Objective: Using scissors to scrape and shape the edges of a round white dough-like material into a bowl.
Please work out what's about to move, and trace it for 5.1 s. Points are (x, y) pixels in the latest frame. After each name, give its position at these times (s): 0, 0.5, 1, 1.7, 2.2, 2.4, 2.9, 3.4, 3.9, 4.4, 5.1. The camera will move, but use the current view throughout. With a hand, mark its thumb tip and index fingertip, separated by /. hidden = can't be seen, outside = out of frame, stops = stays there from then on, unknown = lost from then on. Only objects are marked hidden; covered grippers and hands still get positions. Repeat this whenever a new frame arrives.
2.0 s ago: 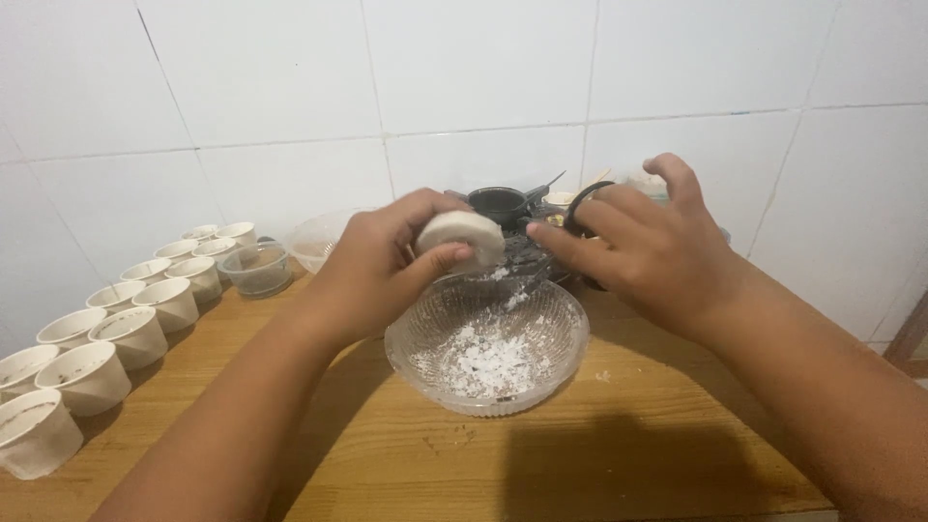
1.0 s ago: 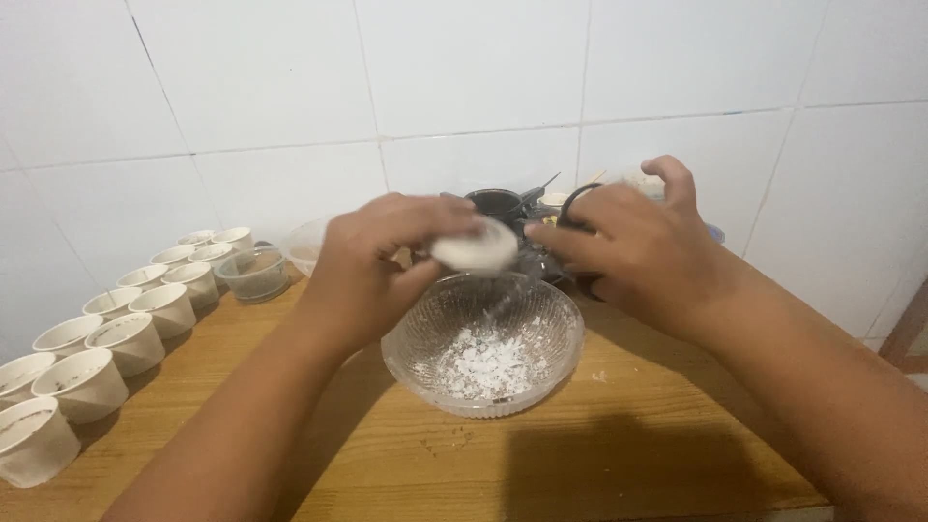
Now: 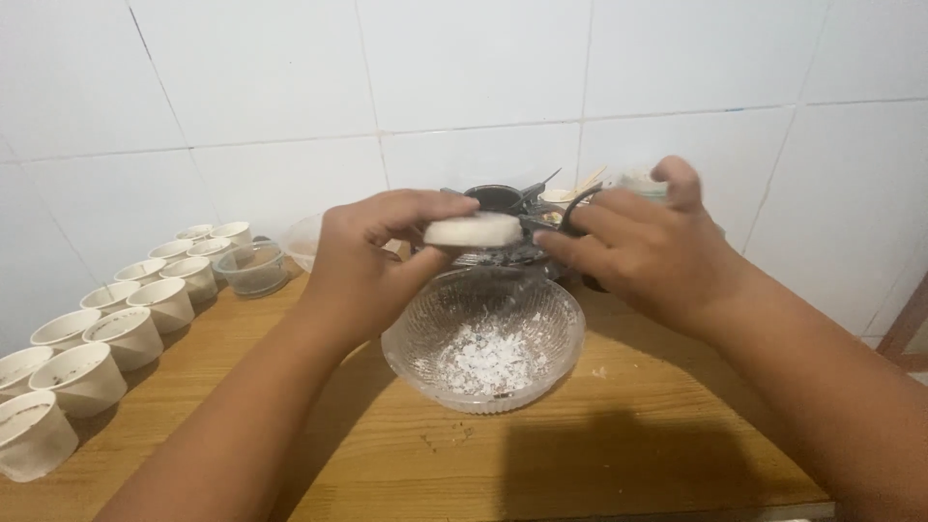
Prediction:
round white disc: (473, 231) (426, 238) (500, 280) (486, 285) (443, 235) (454, 241) (456, 233) (462, 243) (464, 245) (480, 233) (453, 245)
black-handled scissors: (554, 235) (575, 245) (572, 250) (570, 255) (591, 240) (577, 246) (571, 254) (595, 224) (581, 229) (574, 237) (573, 248)
left hand: (459, 255)/(477, 214) (431, 227)/(441, 222) (494, 270)/(507, 267) (480, 288)/(501, 270) (444, 211)/(458, 228) (457, 215)/(470, 227) (455, 206)/(469, 220) (461, 213)/(476, 230) (460, 211)/(479, 245) (478, 223)/(500, 210) (467, 274)/(464, 177)
right hand: (584, 222)/(547, 238) (613, 250)/(562, 222) (598, 264)/(556, 222) (607, 276)/(559, 232) (630, 253)/(578, 224) (595, 252)/(569, 233) (597, 241)/(557, 247) (580, 235)/(580, 197) (591, 250)/(569, 197) (564, 263)/(566, 203) (577, 257)/(574, 220)

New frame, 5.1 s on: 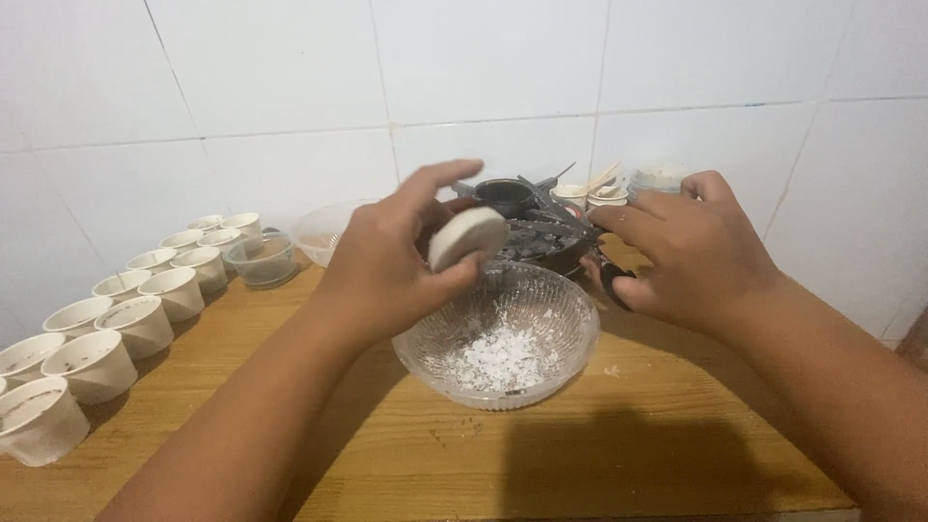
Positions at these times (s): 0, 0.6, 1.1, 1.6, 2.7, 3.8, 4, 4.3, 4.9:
round white disc: (467, 239) (487, 248) (486, 247) (491, 254) (482, 230) (466, 217) (469, 221) (495, 236) (462, 231)
black-handled scissors: (589, 244) (606, 273) (612, 268) (624, 261) (650, 214) (607, 233) (598, 237) (590, 241) (571, 247)
left hand: (481, 268)/(480, 169) (495, 258)/(467, 138) (487, 258)/(460, 145) (481, 270)/(472, 153) (489, 246)/(436, 156) (480, 214)/(458, 181) (489, 226)/(471, 153) (511, 237)/(508, 219) (476, 222)/(476, 206)
right hand: (593, 254)/(590, 215) (587, 303)/(579, 272) (580, 287)/(568, 260) (593, 293)/(573, 259) (614, 250)/(614, 218) (591, 282)/(584, 222) (589, 275)/(583, 220) (589, 271)/(576, 219) (567, 277)/(573, 258)

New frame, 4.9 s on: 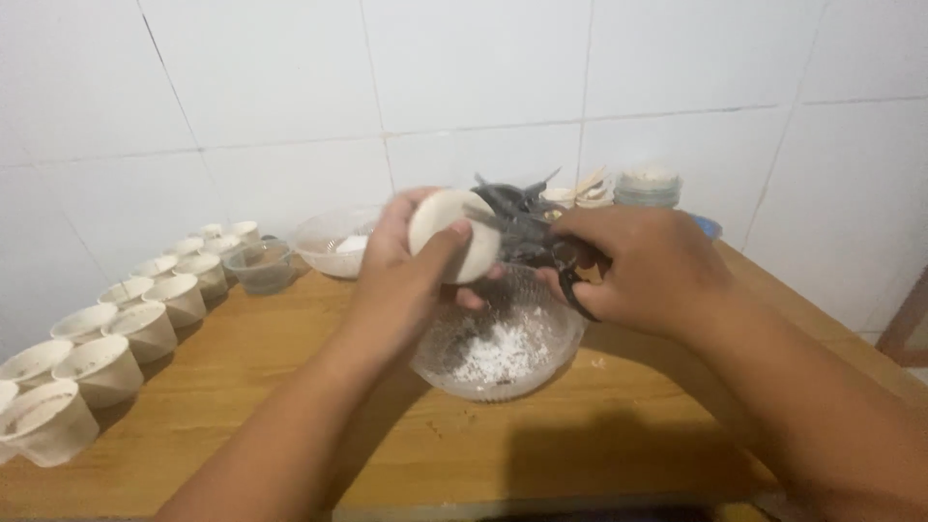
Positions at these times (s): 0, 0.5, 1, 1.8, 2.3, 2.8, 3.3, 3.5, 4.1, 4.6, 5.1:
round white disc: (454, 235) (450, 231) (438, 228) (436, 278) (440, 279) (438, 281) (438, 285) stops
black-handled scissors: (551, 246) (535, 257) (558, 273) (619, 347) (610, 355) stops
left hand: (466, 226)/(466, 211) (464, 233)/(455, 203) (452, 245)/(439, 211) (429, 292)/(437, 266) (436, 293)/(443, 266) (436, 297)/(441, 268) (435, 299)/(442, 271) (436, 299)/(440, 274) (438, 303)/(443, 281) (438, 303)/(442, 284) (441, 304)/(440, 288)
right hand: (553, 276)/(559, 258) (532, 284)/(541, 247) (576, 300)/(574, 279) (662, 353)/(681, 358) (808, 468)/(784, 436) outside/(737, 453) (785, 500)/(737, 460) outside/(740, 460) outside/(744, 468) outside/(728, 484) outside/(682, 469)

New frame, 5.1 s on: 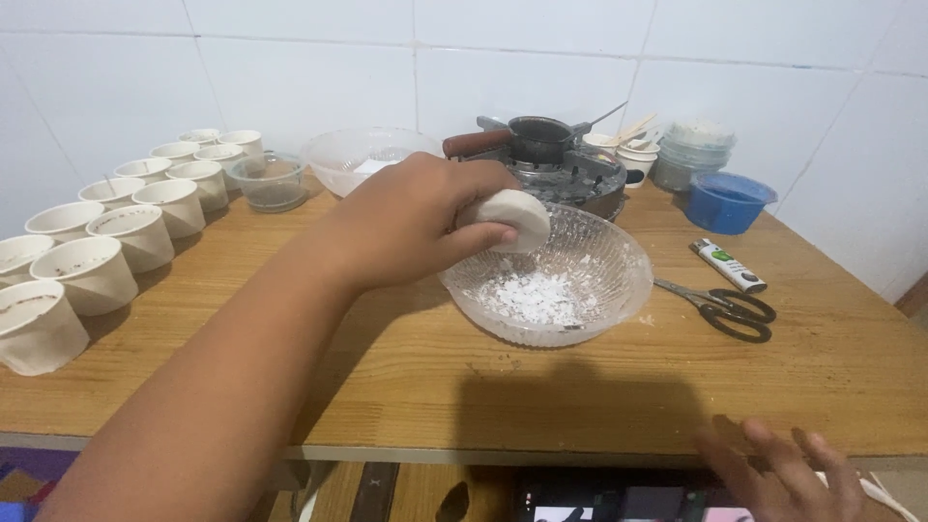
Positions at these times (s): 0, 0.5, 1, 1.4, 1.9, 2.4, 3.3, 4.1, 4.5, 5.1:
round white disc: (506, 220) (506, 223) (504, 223) (506, 222) (506, 222) (505, 223) (465, 135) (415, 109) (389, 91) (381, 83)
left hand: (509, 236)/(504, 220) (509, 238)/(504, 221) (509, 238)/(503, 222) (508, 238)/(502, 223) (508, 237)/(505, 217) (509, 237)/(502, 222) (475, 120)/(477, 120) (436, 127)/(418, 102) (378, 58)/(391, 76) (380, 61)/(392, 75)
right hand: (702, 497)/(708, 430) (698, 515)/(715, 428) (749, 494)/(743, 428) (740, 484)/(743, 422) (790, 476)/(759, 425) (735, 510)/(750, 427) (738, 510)/(749, 427) (704, 499)/(734, 424) (746, 444)/(733, 425) (711, 516)/(765, 426)

